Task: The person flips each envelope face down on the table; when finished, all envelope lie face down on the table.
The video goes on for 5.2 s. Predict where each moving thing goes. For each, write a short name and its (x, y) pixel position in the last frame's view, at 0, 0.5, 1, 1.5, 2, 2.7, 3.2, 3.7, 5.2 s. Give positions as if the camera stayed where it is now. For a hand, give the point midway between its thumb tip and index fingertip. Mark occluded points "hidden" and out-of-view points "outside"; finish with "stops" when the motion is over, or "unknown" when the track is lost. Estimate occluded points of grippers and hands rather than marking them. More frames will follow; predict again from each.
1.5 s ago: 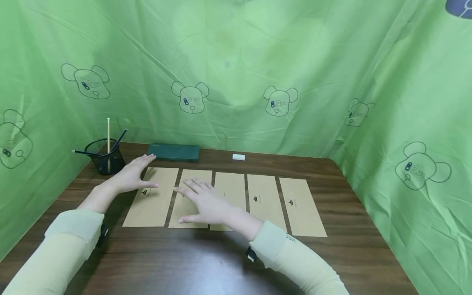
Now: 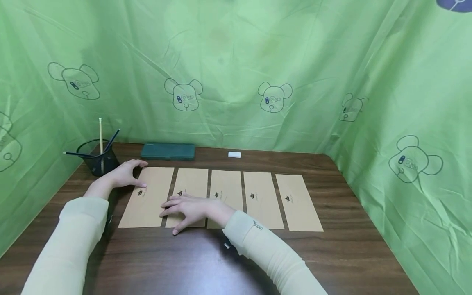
left hand: (144, 175) (138, 172) (139, 168) (139, 168) (139, 165) (139, 157) (141, 151) (137, 162) (150, 175)
right hand: (163, 227) (162, 223) (159, 217) (157, 215) (149, 198) (149, 189) (161, 198) (160, 202) (158, 218)

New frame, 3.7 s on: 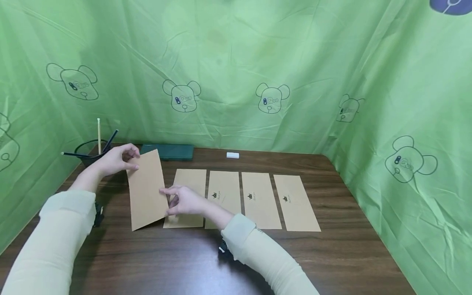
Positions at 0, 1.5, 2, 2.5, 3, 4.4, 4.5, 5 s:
brown paper envelope: (147, 188) (143, 197) stops
left hand: (136, 162) (148, 176) (159, 170) (175, 171) (181, 178) (173, 171) (174, 169) (174, 163)
right hand: (159, 203) (156, 218) (163, 215) (184, 210) (196, 210) (193, 210) (192, 208) (184, 196)

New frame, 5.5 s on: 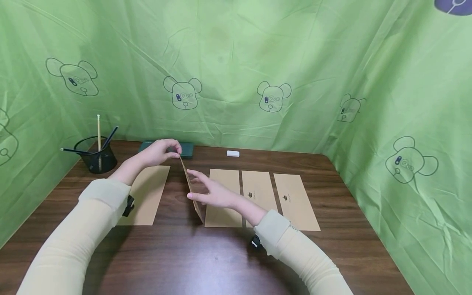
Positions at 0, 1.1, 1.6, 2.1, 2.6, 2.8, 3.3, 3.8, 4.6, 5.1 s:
brown paper envelope: (191, 189) (191, 181) (188, 183) (184, 188) (184, 191) (182, 193) stops
left hand: (177, 155) (182, 151) (173, 158) (174, 167) (180, 173) (180, 176) (180, 177) (184, 172) (211, 172) (214, 179)
right hand: (185, 183) (196, 184) (194, 186) (193, 197) (192, 203) (191, 205) (191, 206) (196, 200) (227, 202) (233, 210)

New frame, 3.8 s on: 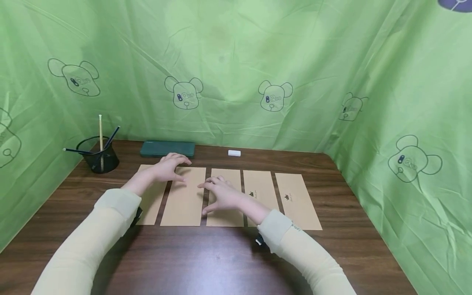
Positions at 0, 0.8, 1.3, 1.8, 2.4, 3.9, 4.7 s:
brown paper envelope: (226, 197) (226, 197) (226, 197) (226, 197) (226, 197) (233, 190) (232, 188)
left hand: (186, 172) (213, 173) (216, 179) (215, 179) (212, 173) (221, 156) (228, 152)
right hand: (197, 201) (229, 202) (235, 211) (236, 213) (235, 213) (231, 181) (239, 185)

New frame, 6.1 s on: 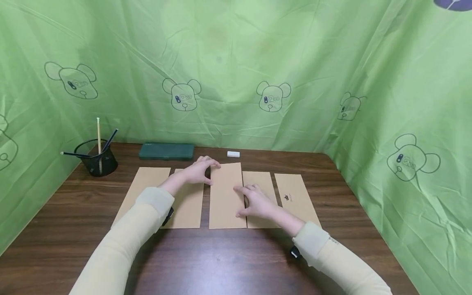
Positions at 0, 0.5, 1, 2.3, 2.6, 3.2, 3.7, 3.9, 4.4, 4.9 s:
brown paper envelope: (262, 199) (262, 199) (262, 199) (262, 199) (262, 199) (262, 199) (262, 199) (263, 200) (266, 200) (271, 196)
left hand: (215, 176) (213, 178) (213, 179) (246, 181) (246, 182) (246, 184) (246, 179) (247, 178) (249, 174) (253, 169)
right hand: (234, 202) (232, 205) (233, 205) (271, 211) (274, 215) (275, 217) (274, 217) (274, 217) (269, 205) (269, 190)

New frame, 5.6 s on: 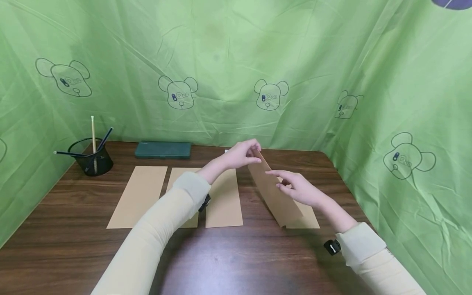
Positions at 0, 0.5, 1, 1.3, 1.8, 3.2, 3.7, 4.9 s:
brown paper envelope: (274, 189) (272, 188) (270, 189) (268, 190) (265, 193) (260, 199) stops
left hand: (260, 156) (262, 158) (254, 168) (252, 171) (250, 174) (245, 180) (262, 186) (275, 209)
right hand: (271, 180) (276, 180) (277, 181) (275, 184) (271, 194) (265, 201) (283, 190) (295, 182)

